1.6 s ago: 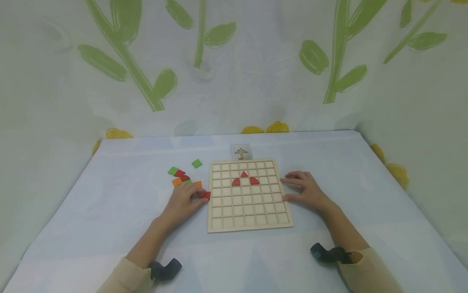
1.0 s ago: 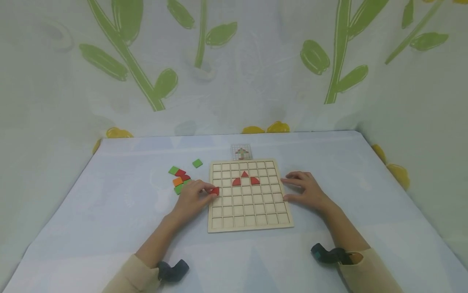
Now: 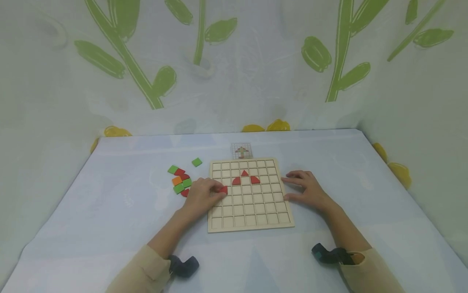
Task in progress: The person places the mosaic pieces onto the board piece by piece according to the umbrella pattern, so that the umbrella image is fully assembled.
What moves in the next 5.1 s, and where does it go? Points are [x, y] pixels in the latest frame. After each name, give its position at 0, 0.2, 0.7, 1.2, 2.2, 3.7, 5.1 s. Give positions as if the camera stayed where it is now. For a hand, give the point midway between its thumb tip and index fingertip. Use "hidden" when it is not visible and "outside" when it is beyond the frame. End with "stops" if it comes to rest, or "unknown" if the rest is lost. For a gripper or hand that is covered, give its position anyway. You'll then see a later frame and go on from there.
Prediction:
left hand: [223, 192] [226, 192] [227, 191] [222, 189] [193, 175] [186, 176] [189, 174]

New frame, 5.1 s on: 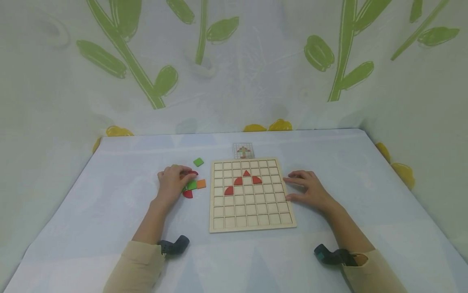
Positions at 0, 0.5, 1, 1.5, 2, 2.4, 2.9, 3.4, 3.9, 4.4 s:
red quarter-circle mosaic piece: [192, 173] [200, 172] [210, 173] [229, 175] [246, 175] [260, 181] [269, 185] stops
left hand: [191, 174] [198, 173] [209, 173] [229, 176] [248, 179] [261, 182] [270, 186] [269, 188] [270, 189] [266, 191]

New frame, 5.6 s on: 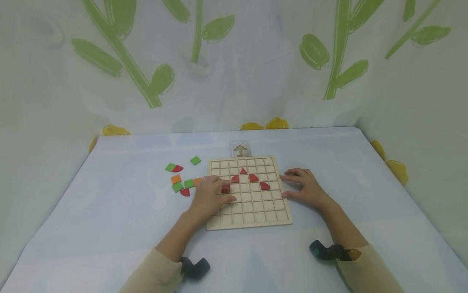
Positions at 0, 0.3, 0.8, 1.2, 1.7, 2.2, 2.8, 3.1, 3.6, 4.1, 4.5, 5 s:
red quarter-circle mosaic piece: [185, 192] [185, 192] [185, 192] [185, 192] [186, 193] [191, 194] [195, 197] [199, 200] [208, 204] [219, 211] [228, 216] [235, 218]
left hand: [233, 192] [224, 191] [210, 193] [196, 193] [187, 194] [189, 196] [194, 199] [198, 202] [208, 206] [220, 213] [229, 217] [236, 220]

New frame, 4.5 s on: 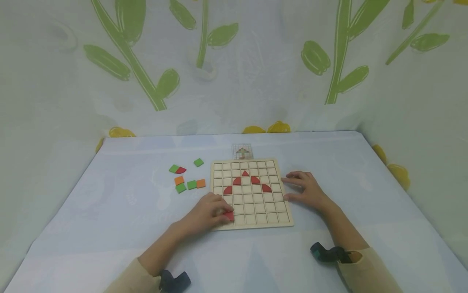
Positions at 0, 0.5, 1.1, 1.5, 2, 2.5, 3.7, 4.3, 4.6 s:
red quarter-circle mosaic piece: [230, 216] [237, 219] [240, 220] stops
left hand: [231, 218] [238, 221] [242, 221] [242, 220] [241, 220] [234, 212] [194, 182] [180, 166] [178, 166]

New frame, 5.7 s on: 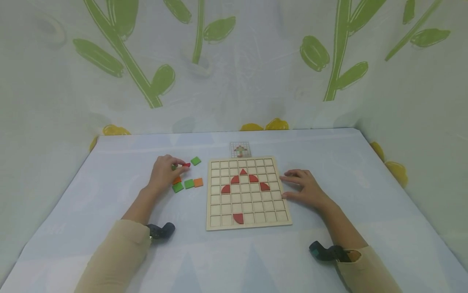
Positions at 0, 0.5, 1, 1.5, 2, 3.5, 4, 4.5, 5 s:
red quarter-circle mosaic piece: [186, 165] [196, 168] [208, 172] [221, 181] [236, 194] [248, 216] stops
left hand: [184, 168] [194, 171] [206, 176] [220, 185] [235, 197] [249, 221] [249, 220] [246, 214] [236, 202]

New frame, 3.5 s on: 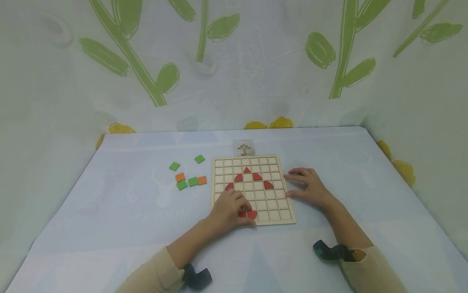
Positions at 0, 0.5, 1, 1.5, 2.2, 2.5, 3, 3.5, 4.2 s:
left hand: [252, 220] [252, 218] [249, 213] [239, 200] [220, 182] [210, 178] [202, 179] [201, 180] [209, 177]

